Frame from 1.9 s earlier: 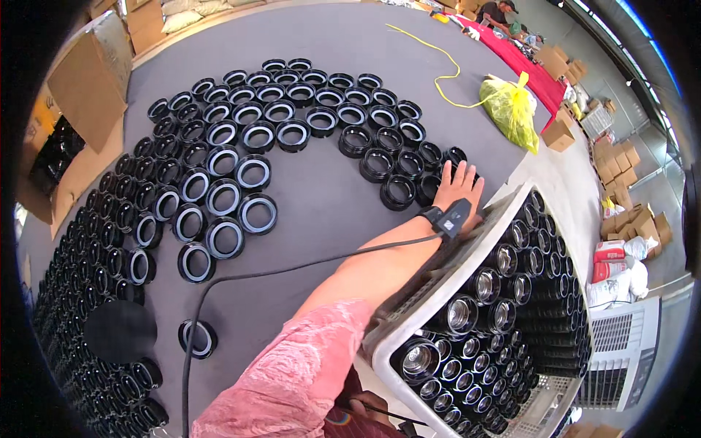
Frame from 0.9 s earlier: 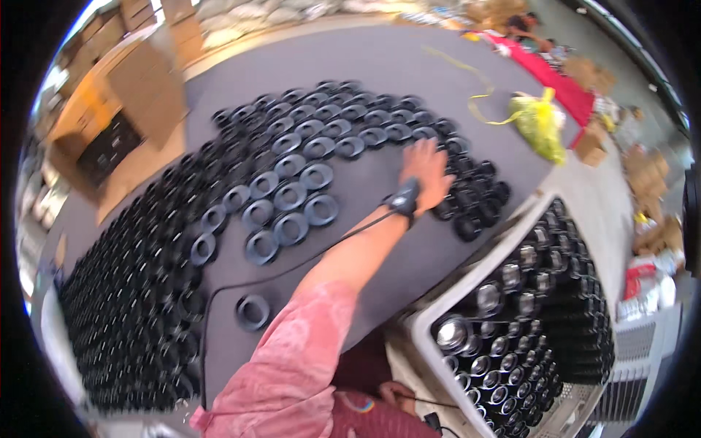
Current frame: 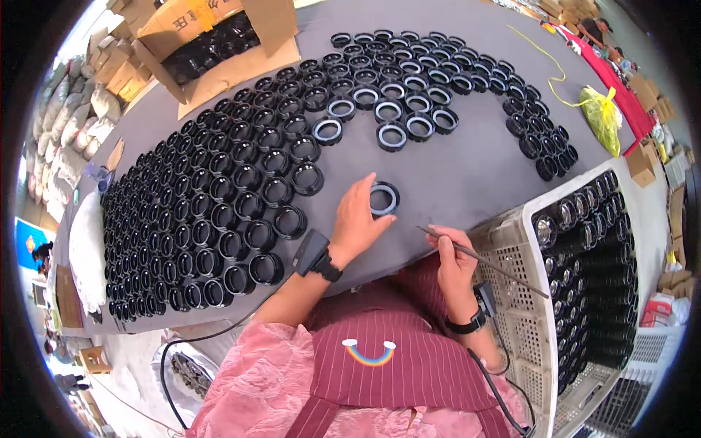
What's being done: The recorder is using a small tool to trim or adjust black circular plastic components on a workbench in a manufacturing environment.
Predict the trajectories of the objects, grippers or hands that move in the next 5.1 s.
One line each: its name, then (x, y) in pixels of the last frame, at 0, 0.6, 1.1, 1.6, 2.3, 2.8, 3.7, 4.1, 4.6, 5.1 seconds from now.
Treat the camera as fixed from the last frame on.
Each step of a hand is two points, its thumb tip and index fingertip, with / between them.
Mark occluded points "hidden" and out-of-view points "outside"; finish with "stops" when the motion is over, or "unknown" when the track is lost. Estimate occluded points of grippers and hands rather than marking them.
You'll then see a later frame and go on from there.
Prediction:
thin metal hand tool: (482, 261) (454, 267) (469, 238) (462, 247) (467, 288) (480, 313) (481, 319) (486, 283) (469, 285) (458, 278)
black plastic ring with pale seal: (382, 198) (390, 241) (394, 241) (392, 242) (384, 228) (503, 179) (529, 166) stops
black plastic ring with pale seal: (444, 120) (444, 120) (444, 120) (444, 120) (444, 120) (444, 120) (455, 156) (408, 242) (401, 242) (400, 241)
left hand: (390, 219)/(371, 175) (385, 266)/(382, 242) (390, 266)/(383, 249) (389, 265)/(383, 241) (394, 245)/(383, 206) (497, 192)/(506, 168) (452, 174)/(463, 145) (406, 260)/(414, 216) (394, 265)/(391, 244) (395, 264)/(391, 248)
right hand: (442, 237)/(435, 230) (402, 242)/(401, 235) (413, 240)/(415, 237) (398, 252)/(397, 250) (426, 258)/(421, 257) (434, 296)/(432, 294) (440, 295)/(439, 292) (448, 259)/(443, 254) (425, 248)/(424, 241) (408, 249)/(407, 242)

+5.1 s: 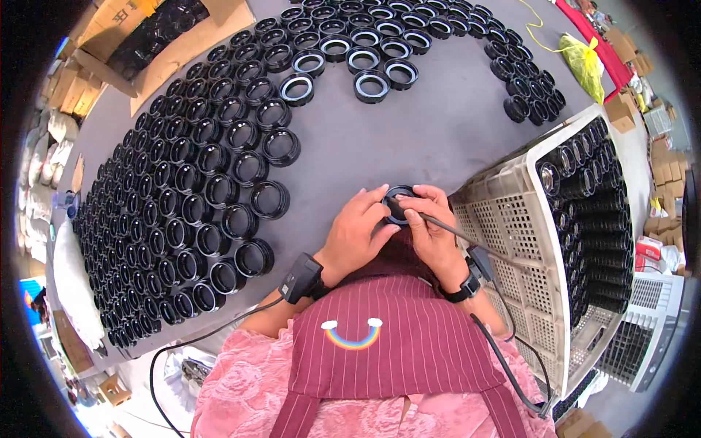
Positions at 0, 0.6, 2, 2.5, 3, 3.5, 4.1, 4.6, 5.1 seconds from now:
thin metal hand tool: (466, 237) (467, 195) (494, 255) (495, 267) (481, 261) (459, 281) (432, 303) (425, 302) (419, 267)
black plastic ring with pale seal: (400, 205) (401, 207) (447, 147) (504, 100) (511, 99) stops
left hand: (393, 229)/(387, 212) (393, 227)/(386, 213) (442, 165)/(440, 126) (489, 110)/(497, 84) (443, 164)/(443, 141) (381, 226)/(383, 209) (372, 228)/(374, 215) stops
right hand: (406, 211)/(404, 204) (417, 212)/(414, 212) (445, 252)/(443, 254) (450, 266)/(448, 272) (452, 255)/(448, 253) (451, 287)/(447, 286) (429, 299)/(430, 299) (422, 303)/(427, 300) (420, 277)/(418, 265)

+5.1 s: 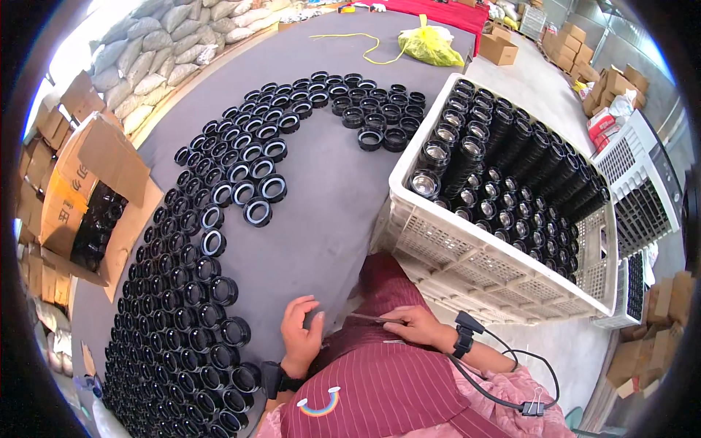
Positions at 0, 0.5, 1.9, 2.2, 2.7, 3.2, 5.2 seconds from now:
thin metal hand tool: (381, 320) (380, 331) (383, 321) (391, 269) (404, 266) (387, 279) (374, 291)
black plastic ring with pale seal: (257, 212) (257, 212) (259, 208) (260, 214) (288, 255) (311, 300) (305, 293)
left hand: (319, 315)/(316, 305) (318, 316)/(314, 306) (274, 211)/(240, 197) (272, 214)/(243, 201) (303, 266)/(274, 238) (326, 326)/(299, 301) (320, 310)/(287, 281)
right hand: (387, 327)/(380, 319) (383, 339)/(384, 338) (385, 333)/(379, 332) (382, 284)/(373, 283) (376, 270)/(365, 286) (335, 289)/(331, 285) (322, 275)/(313, 268)

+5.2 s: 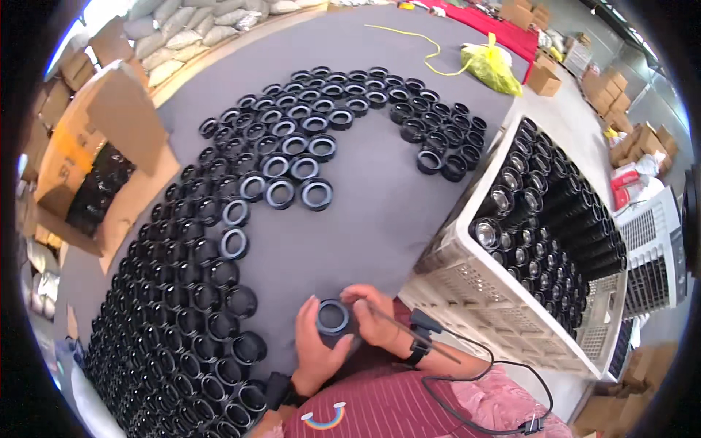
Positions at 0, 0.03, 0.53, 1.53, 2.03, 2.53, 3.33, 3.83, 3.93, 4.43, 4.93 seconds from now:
thin metal hand tool: (407, 330) (406, 328) (404, 303) (286, 363) (288, 377) (286, 374) (294, 371) (301, 372) (307, 367) (294, 372) (293, 374)
left hand: (345, 338)/(315, 304) (346, 337)/(317, 303) (346, 323)/(315, 294) (300, 368)/(310, 375) (307, 377)/(311, 380) (304, 371)/(312, 372) (307, 369)/(318, 366) (314, 371)/(318, 368) (320, 366)/(324, 364) (310, 371)/(313, 369) (302, 371)/(305, 369)
right hand: (356, 304)/(346, 293) (357, 302)/(347, 291) (357, 285)/(350, 277) (400, 311)/(401, 306) (401, 307)/(399, 304) (390, 300)/(390, 291) (352, 269)/(349, 259) (393, 302)/(389, 303) (400, 303)/(404, 305) unknown

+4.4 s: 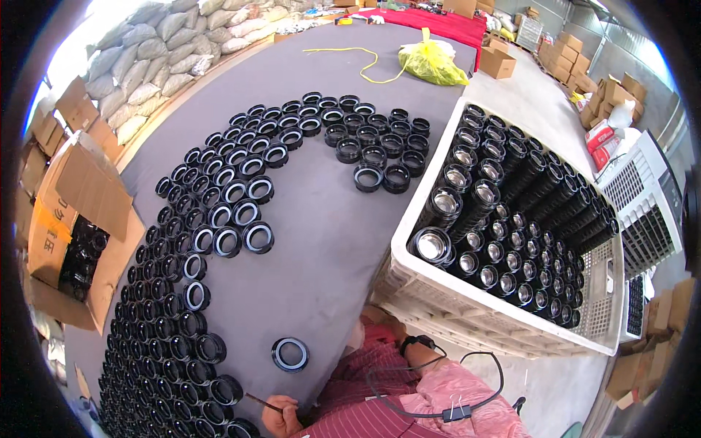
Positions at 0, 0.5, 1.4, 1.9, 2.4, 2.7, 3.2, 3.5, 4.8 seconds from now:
thin metal hand tool: (274, 407) (276, 409) (280, 411) (282, 411) (283, 409) (283, 413) (282, 412) (283, 412) (300, 411)
left hand: (288, 405)/(292, 403) (284, 405)/(288, 403) (290, 407)/(291, 404) (286, 410)/(282, 406) (296, 405)/(296, 402) (291, 410)/(290, 407) (288, 406)/(286, 401) (291, 407)/(289, 404) (311, 408)/(311, 410)

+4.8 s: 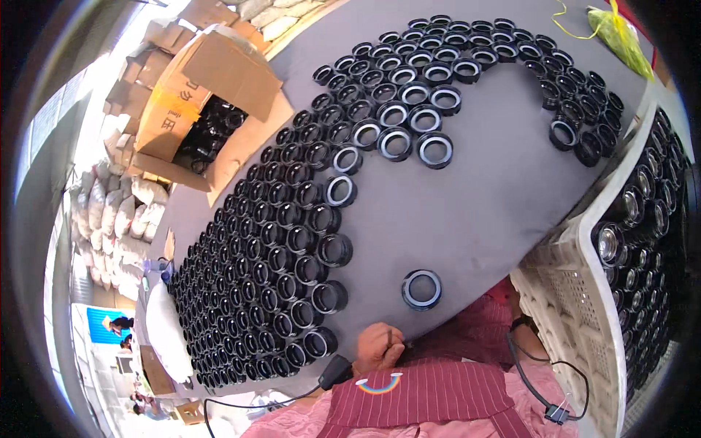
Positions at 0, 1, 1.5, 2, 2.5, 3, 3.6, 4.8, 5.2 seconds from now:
thin metal hand tool: (389, 342) (362, 336) (362, 334) (359, 335) (362, 333) (372, 331) (390, 327) (537, 239) (488, 283)
left hand: (402, 345)/(399, 345) (384, 340)/(382, 339) (381, 340)/(381, 338) (380, 338)/(379, 338) (380, 339)/(378, 339) (382, 341)/(381, 341) (400, 333)/(406, 329) (440, 316)/(407, 264) (422, 320)/(399, 286)
right hand: (498, 284)/(503, 275) (488, 272)/(496, 277) (485, 270)/(486, 268) (482, 263)/(479, 261) (483, 247)/(484, 245) (508, 289)/(510, 293) (478, 335)/(477, 326) (500, 236)/(499, 229) (461, 283)/(455, 284)

